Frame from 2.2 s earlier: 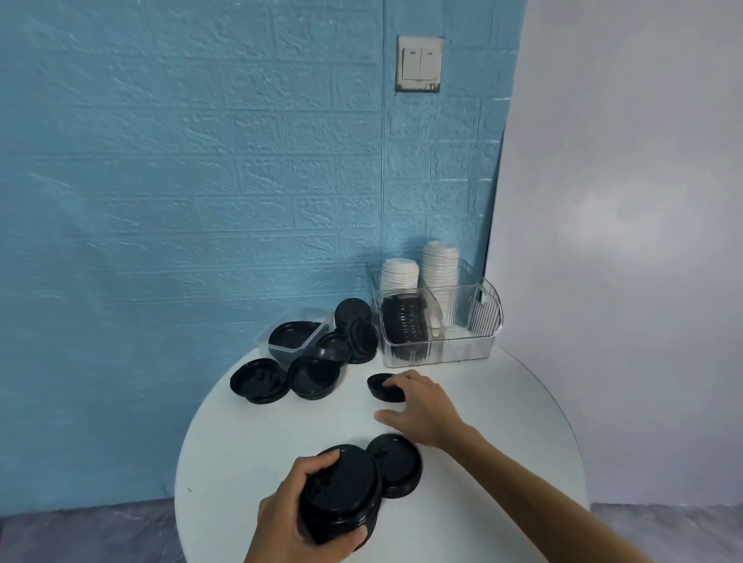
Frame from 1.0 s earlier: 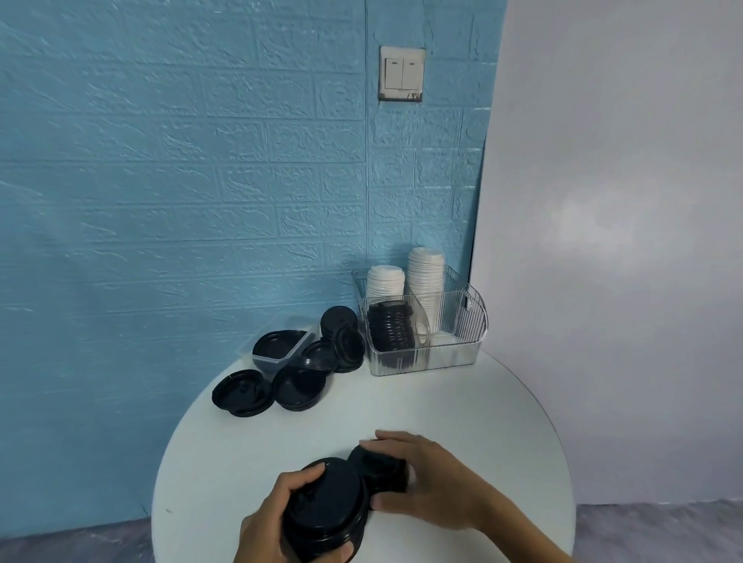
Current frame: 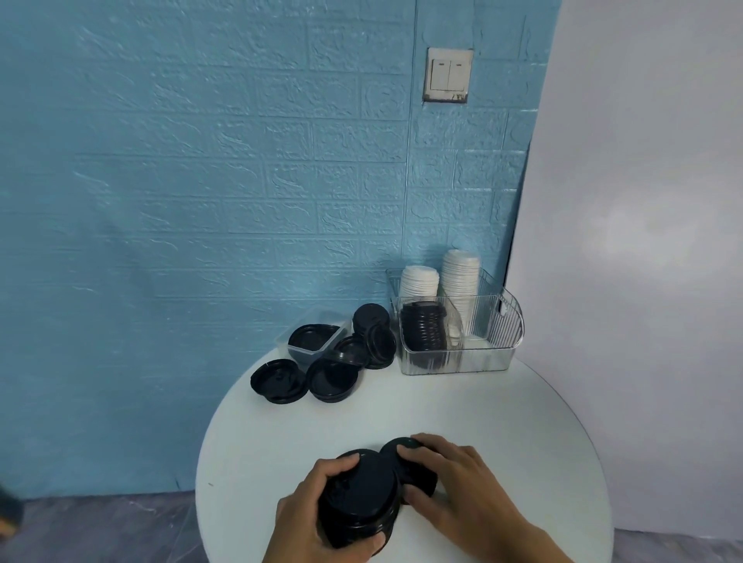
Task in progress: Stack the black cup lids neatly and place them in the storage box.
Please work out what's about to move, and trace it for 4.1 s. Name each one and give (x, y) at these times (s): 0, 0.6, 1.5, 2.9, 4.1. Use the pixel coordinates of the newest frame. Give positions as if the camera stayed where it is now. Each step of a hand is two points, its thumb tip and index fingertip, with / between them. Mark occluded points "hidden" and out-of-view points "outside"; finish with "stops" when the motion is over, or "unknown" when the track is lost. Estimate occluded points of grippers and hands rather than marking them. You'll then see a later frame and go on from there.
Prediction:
short stack of black lids: (410, 467) (410, 466) (410, 466) (412, 460) (377, 442)
black cup lid: (332, 377) (332, 377) (358, 402) (346, 429) (346, 429)
left hand: (381, 555)/(367, 464) (388, 553)/(360, 456) (383, 542)/(359, 455) (383, 546)/(357, 455) (390, 541)/(355, 454)
right hand: (404, 486)/(393, 444) (380, 415)/(368, 388) (380, 401)/(374, 402) (413, 448)/(410, 415) (376, 488)/(370, 424)

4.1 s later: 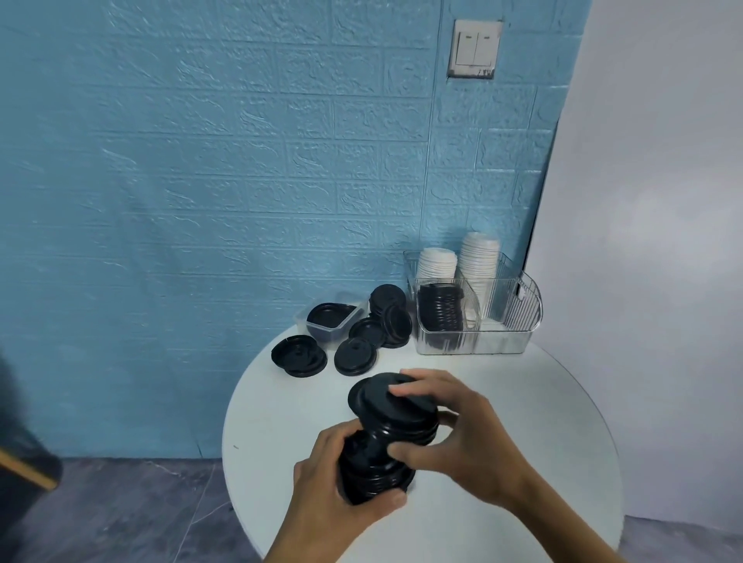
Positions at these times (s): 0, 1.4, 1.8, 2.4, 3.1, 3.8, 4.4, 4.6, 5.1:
tall stack of black lids: (374, 469) (374, 449) (373, 448) (373, 445) (372, 456) (371, 448) (375, 445) (376, 440) (373, 439)
black cup lid: (359, 397) (359, 397) (359, 397) (369, 388) (396, 396) (375, 407) (369, 404) hidden hidden
left hand: (406, 504)/(373, 424) (398, 488)/(360, 419) (406, 497)/(373, 422) (402, 501)/(371, 424) (407, 501)/(371, 422) (385, 455)/(344, 387) (399, 461)/(376, 405) stops
right hand: (394, 455)/(389, 395) (362, 475)/(371, 410) (369, 476)/(368, 412) (378, 419)/(357, 388) (388, 382)/(386, 373) (374, 393)/(365, 395) (379, 387)/(367, 400) (367, 350)/(364, 353) (340, 364)/(353, 322)

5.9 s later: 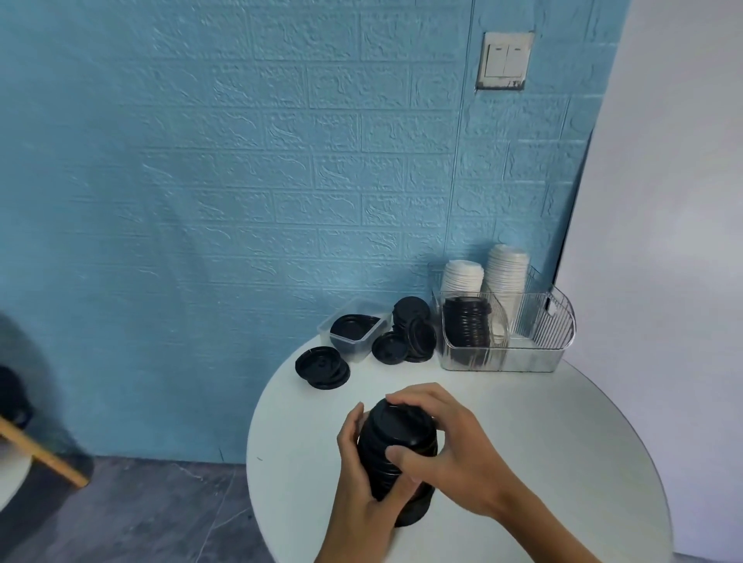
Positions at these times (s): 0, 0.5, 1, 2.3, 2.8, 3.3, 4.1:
black cup lid: (421, 338) (421, 338) (423, 336) (412, 421) (403, 421) (397, 428) hidden
left hand: (426, 472)/(366, 399) (422, 472)/(389, 412) (419, 477)/(386, 421) (419, 477)/(384, 417) (419, 473)/(372, 398) (417, 474)/(388, 413) (416, 472)/(384, 411)
right hand: (390, 452)/(387, 402) (389, 458)/(389, 399) (399, 362)/(411, 327) (399, 443)/(395, 397) (383, 436)/(378, 394) (390, 401)/(385, 371) (393, 366)/(393, 349)

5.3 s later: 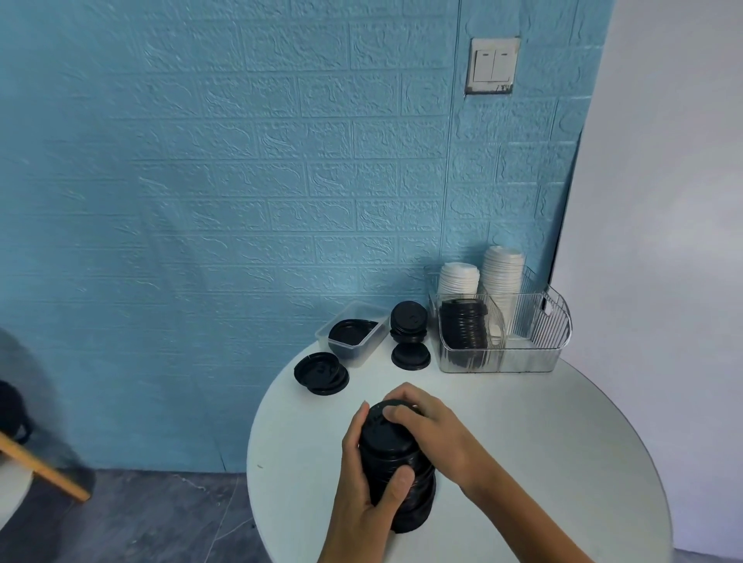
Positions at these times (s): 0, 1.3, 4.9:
tall stack of black lids: (397, 468) (396, 458) (398, 448)
black cup lid: (317, 370) (323, 370) (395, 428)
left hand: (411, 474)/(367, 404) (416, 464)/(372, 414) (401, 442)/(374, 395)
right hand: (385, 410)/(381, 416) (332, 414)/(327, 384) (346, 393)/(339, 371)

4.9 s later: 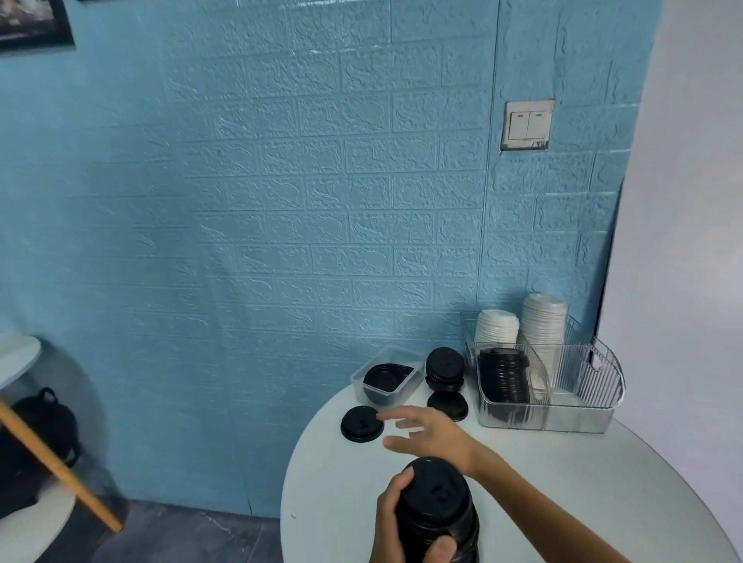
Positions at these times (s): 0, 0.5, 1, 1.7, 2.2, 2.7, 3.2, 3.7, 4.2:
tall stack of black lids: (437, 511) (436, 509) (435, 507) (437, 523) (440, 526) (446, 527) (446, 531) (445, 516) (446, 521)
black cup lid: (362, 424) (361, 423) (387, 445) (453, 456) (441, 479) (446, 485) (441, 491) hidden hidden
right hand: (382, 443)/(375, 419) (356, 455)/(350, 415) (376, 454)/(377, 420) (445, 472)/(430, 437) (423, 503)/(408, 464) (428, 519)/(441, 453) (424, 526)/(438, 469) (425, 404)/(433, 384) (423, 417)/(433, 400)

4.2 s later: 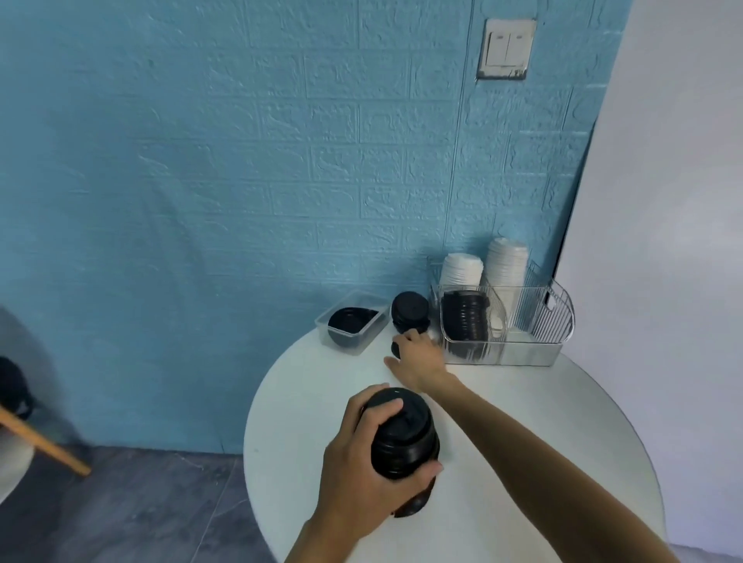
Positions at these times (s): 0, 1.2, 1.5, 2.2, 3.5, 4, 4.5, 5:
tall stack of black lids: (403, 447) (404, 444) (404, 440) (406, 436) (407, 431) stops
black cup lid: (405, 348) (406, 396) (412, 393) (407, 399) hidden hidden hidden hidden
left hand: (440, 475)/(405, 401) (428, 430)/(405, 378) (425, 426)/(386, 379) (425, 425)/(395, 380) (425, 429)/(399, 387) (425, 427)/(400, 385) (425, 435)/(403, 389) (425, 436)/(403, 389)
right hand: (386, 357)/(397, 342) (405, 415)/(389, 370) (411, 415)/(392, 368) (411, 420)/(388, 365) (379, 318)/(406, 295) (395, 326)/(407, 296) (393, 323)/(407, 292) (391, 330)/(402, 303)

